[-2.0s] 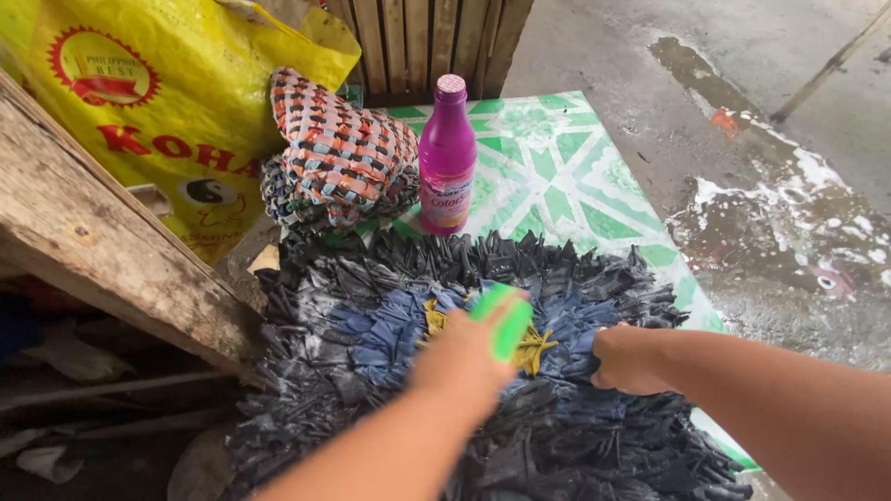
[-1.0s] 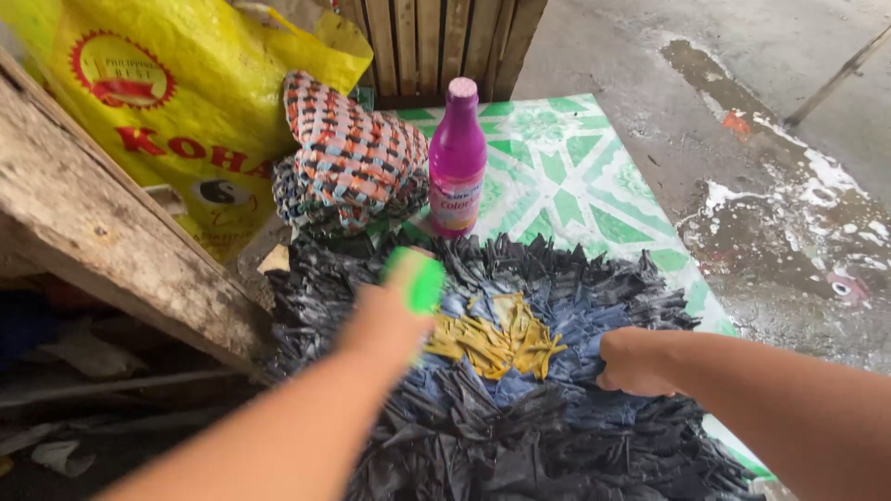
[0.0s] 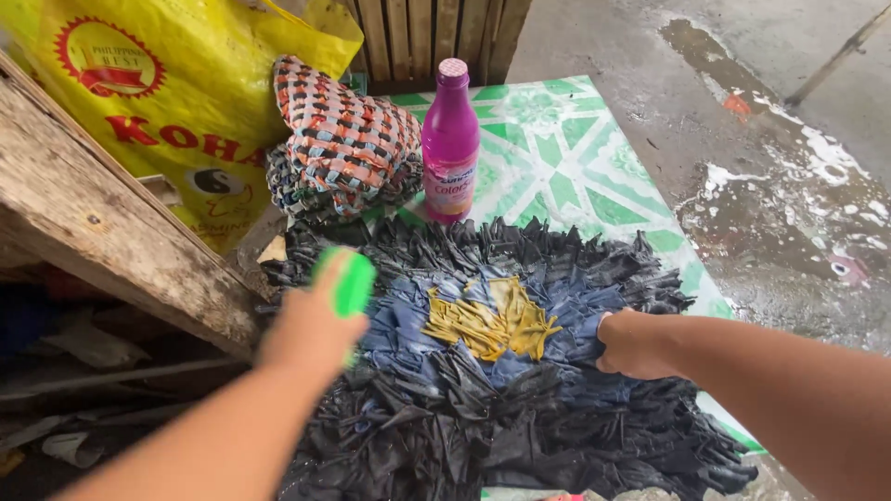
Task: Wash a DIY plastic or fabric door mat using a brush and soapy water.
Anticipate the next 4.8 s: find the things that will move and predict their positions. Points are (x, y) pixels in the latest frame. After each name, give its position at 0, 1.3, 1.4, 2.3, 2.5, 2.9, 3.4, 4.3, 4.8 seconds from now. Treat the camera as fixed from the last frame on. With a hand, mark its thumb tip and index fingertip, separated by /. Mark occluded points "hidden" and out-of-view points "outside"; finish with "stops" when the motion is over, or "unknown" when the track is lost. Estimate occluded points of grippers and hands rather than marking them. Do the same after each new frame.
green scrub brush: (344, 289) (446, 322) (348, 291) (578, 364) (360, 387) (515, 348) (490, 362) (547, 353) (506, 330)
shaggy black, blue and yellow door mat: (487, 334) (487, 345) (486, 340) (479, 353) (498, 343) (506, 346) stops
left hand: (365, 325)/(342, 248) (454, 369)/(454, 287) (362, 330)/(348, 251) (600, 417)/(585, 317) (412, 396)/(358, 335) (550, 396)/(504, 317) (525, 404)/(479, 331) (584, 397)/(538, 318) (537, 369)/(494, 302)
right hand: (599, 368)/(613, 345) (600, 380)/(611, 363) (597, 370)/(608, 348) (612, 376)/(576, 288) (646, 375)/(586, 280) (647, 369)/(583, 272) stops

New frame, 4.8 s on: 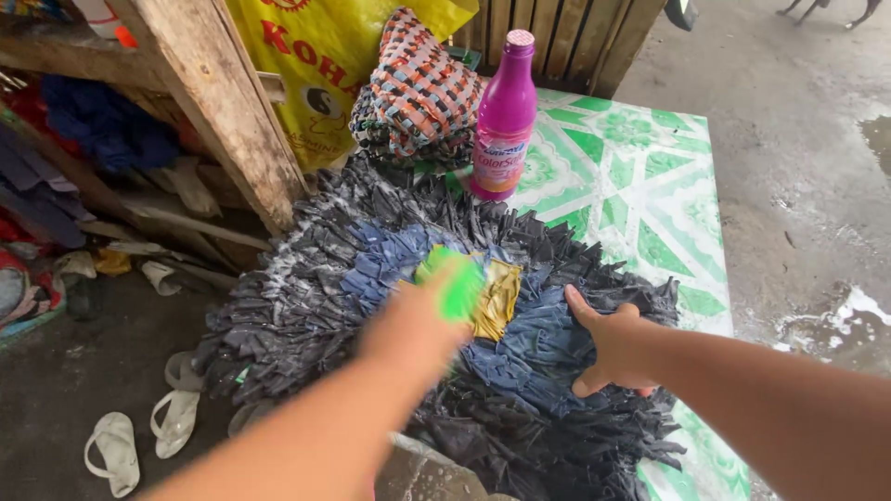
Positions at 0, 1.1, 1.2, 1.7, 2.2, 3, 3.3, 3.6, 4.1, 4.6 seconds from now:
green scrub brush: (451, 288) (354, 253) (371, 252) (382, 251) (405, 240) (389, 264) (534, 296) (338, 252) (339, 243) (342, 240)
left hand: (461, 333)/(454, 261) (393, 296)/(374, 230) (398, 283)/(359, 250) (409, 270)/(396, 221) (430, 275)/(416, 213) (405, 285)/(381, 219) (528, 353)/(531, 272) (362, 281)/(342, 213) (363, 273)/(349, 207) (365, 266)/(344, 203)

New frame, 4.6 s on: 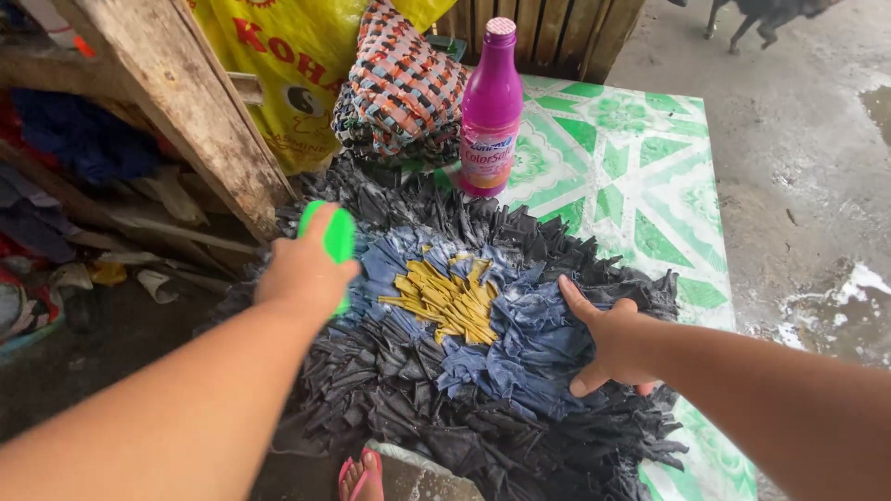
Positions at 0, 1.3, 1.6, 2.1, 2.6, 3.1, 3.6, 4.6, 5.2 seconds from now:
green scrub brush: (329, 245) (464, 269) (450, 219) (462, 222) (484, 235) (405, 255) (418, 291) (518, 275) (510, 260)
left hand: (353, 271)/(330, 206) (464, 311)/(462, 241) (470, 259)/(440, 206) (472, 270)/(455, 205) (483, 279)/(476, 209) (412, 293)/(394, 215) (426, 346)/(414, 256) (505, 310)/(507, 229) (512, 312)/(510, 239)

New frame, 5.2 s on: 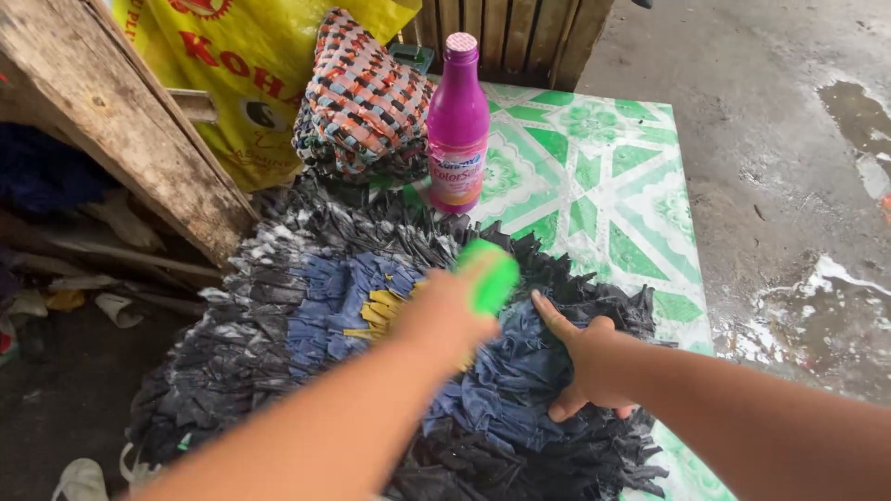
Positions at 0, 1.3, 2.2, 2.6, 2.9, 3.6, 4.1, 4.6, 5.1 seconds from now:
green scrub brush: (486, 281) (372, 253) (289, 254) (318, 258) (514, 281) (310, 234) (261, 256) (238, 293) (291, 273)
left hand: (492, 336)/(485, 259) (404, 280)/(379, 222) (315, 263)/(277, 205) (338, 267)/(317, 213) (524, 337)/(529, 259) (331, 246)/(301, 187) (312, 263)/(283, 205) (286, 303)/(249, 242) (311, 268)/(276, 254)
right hand: (562, 421)/(540, 285) (561, 420)/(537, 284) (564, 420)/(542, 282) (560, 420)/(540, 284) (557, 423)/(537, 290) (562, 417)/(545, 282) (559, 416)/(534, 278) (562, 418)/(535, 281) (528, 320)/(538, 314)

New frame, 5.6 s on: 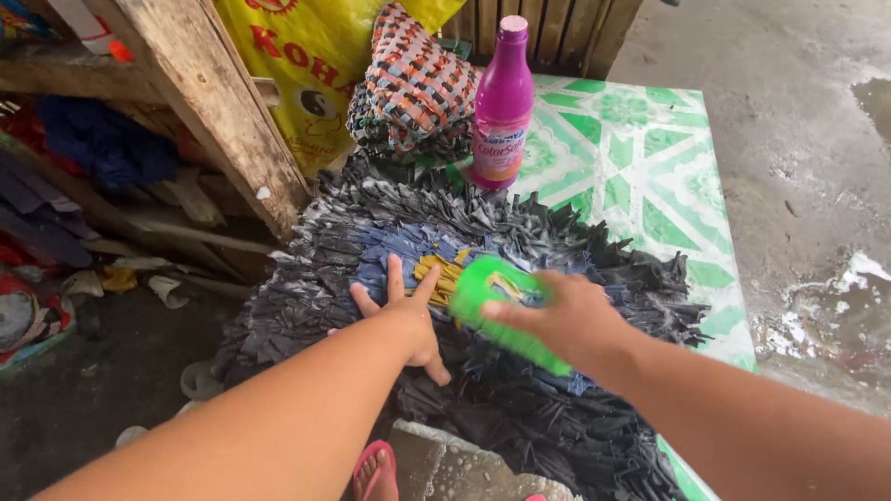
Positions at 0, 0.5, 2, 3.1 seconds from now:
green scrub brush: (507, 309) (651, 289) (478, 345) (529, 307)
left hand: (449, 382)/(432, 266) (447, 387)/(434, 267) (445, 392)/(436, 270) (389, 193)/(398, 177)
right hand: (495, 315)/(537, 292) (625, 299)/(615, 251) (499, 405)/(460, 365) (504, 314)/(497, 269)

